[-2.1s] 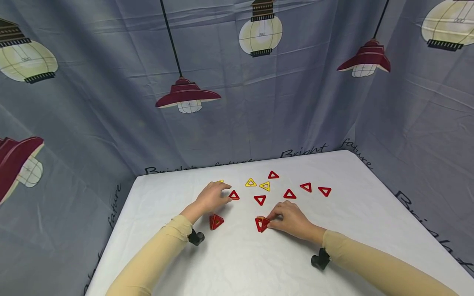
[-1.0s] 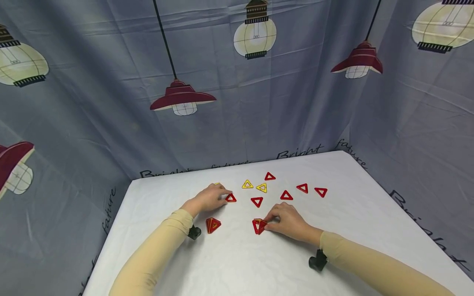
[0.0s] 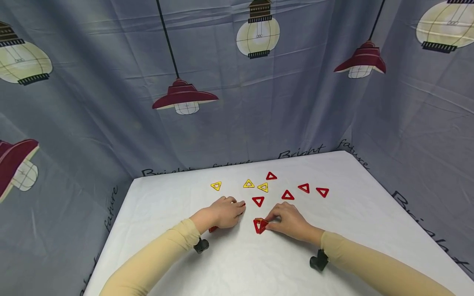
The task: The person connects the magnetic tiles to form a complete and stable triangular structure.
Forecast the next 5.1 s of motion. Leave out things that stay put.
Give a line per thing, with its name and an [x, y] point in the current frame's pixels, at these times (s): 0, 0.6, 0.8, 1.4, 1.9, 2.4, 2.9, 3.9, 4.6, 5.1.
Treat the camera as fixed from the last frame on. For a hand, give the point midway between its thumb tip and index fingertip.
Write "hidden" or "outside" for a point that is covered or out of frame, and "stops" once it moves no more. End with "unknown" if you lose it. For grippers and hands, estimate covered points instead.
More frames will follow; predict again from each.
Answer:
red triangular magnetic tile: [242, 206] [246, 219] [248, 224] [246, 232] [246, 231] [245, 232] [245, 232] [243, 228] [247, 224] [256, 224]
left hand: [248, 213] [251, 228] [252, 234] [253, 235] [250, 233] [250, 235] [249, 235] [251, 230] [256, 227] [261, 226]

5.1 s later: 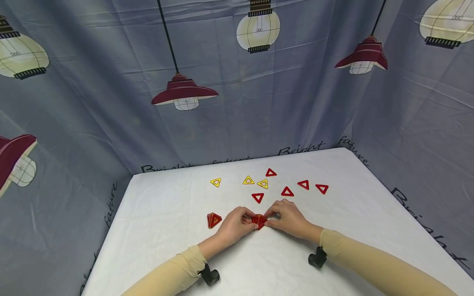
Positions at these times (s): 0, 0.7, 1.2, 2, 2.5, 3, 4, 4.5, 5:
red triangular magnetic tile: [256, 220] [256, 219] [256, 219] [256, 220] [255, 220] [255, 220] [247, 217] [235, 218] [232, 217]
red magnetic tile pyramid: [260, 221] [260, 221] [260, 221] [260, 221] [260, 221] [259, 221] [250, 217] [238, 218] [234, 217]
left hand: [261, 223] [261, 220] [262, 220] [262, 222] [262, 222] [261, 222] [249, 219] [237, 220] [235, 214]
right hand: [269, 222] [268, 223] [268, 223] [268, 223] [268, 222] [268, 223] [259, 220] [248, 219] [245, 220]

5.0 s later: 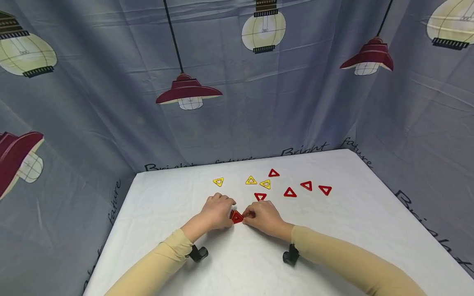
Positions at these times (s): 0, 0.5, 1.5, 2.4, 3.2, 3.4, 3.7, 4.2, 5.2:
red triangular magnetic tile: [260, 197] [260, 197] [260, 197] [260, 197] [260, 197] [261, 197] [263, 198] [269, 208] [280, 222]
red triangular magnetic tile: [290, 193] [290, 193] [290, 193] [290, 193] [290, 193] [289, 193] [289, 194] [288, 197] [290, 206]
left hand: [238, 214] [240, 190] [268, 205] [282, 214] [278, 207] [276, 207] [277, 209] [280, 222] [284, 237]
right hand: [247, 220] [258, 212] [276, 198] [295, 192] [295, 193] [294, 193] [294, 194] [294, 197] [297, 206]

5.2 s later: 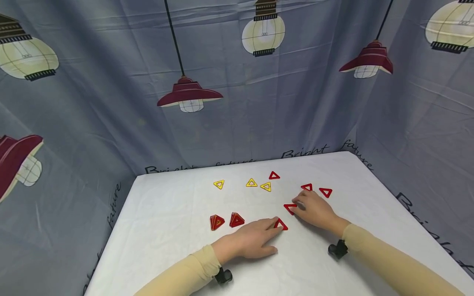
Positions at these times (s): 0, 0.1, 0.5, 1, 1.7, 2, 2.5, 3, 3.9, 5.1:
red triangular magnetic tile: [290, 209] [290, 208] [291, 208] [287, 208] [287, 211] [287, 213] [284, 217] stops
right hand: [298, 208] [297, 209] [297, 210] [295, 209] [292, 213] [290, 216] [289, 220] stops

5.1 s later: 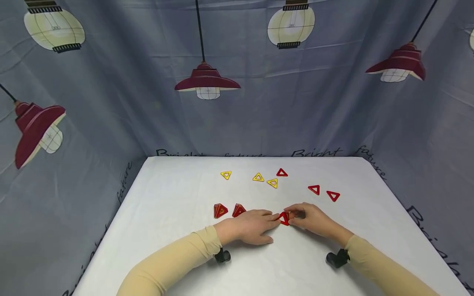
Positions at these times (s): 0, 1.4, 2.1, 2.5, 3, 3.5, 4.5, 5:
left hand: [282, 232] [282, 232] [283, 233] [283, 232] [283, 233] [283, 233] [278, 212] [252, 184]

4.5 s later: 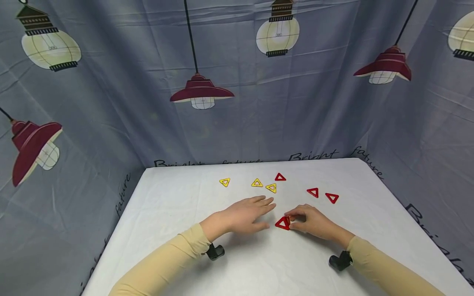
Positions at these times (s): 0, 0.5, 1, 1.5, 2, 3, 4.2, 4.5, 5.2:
yellow triangular magnetic tile: [225, 182] [225, 182] [225, 182] [225, 182] [226, 181] [237, 187] [262, 202] [265, 206] [268, 216]
left hand: [277, 216] [250, 189] [234, 184] [227, 185] [230, 187] [243, 194] [266, 212] [269, 216] [272, 229]

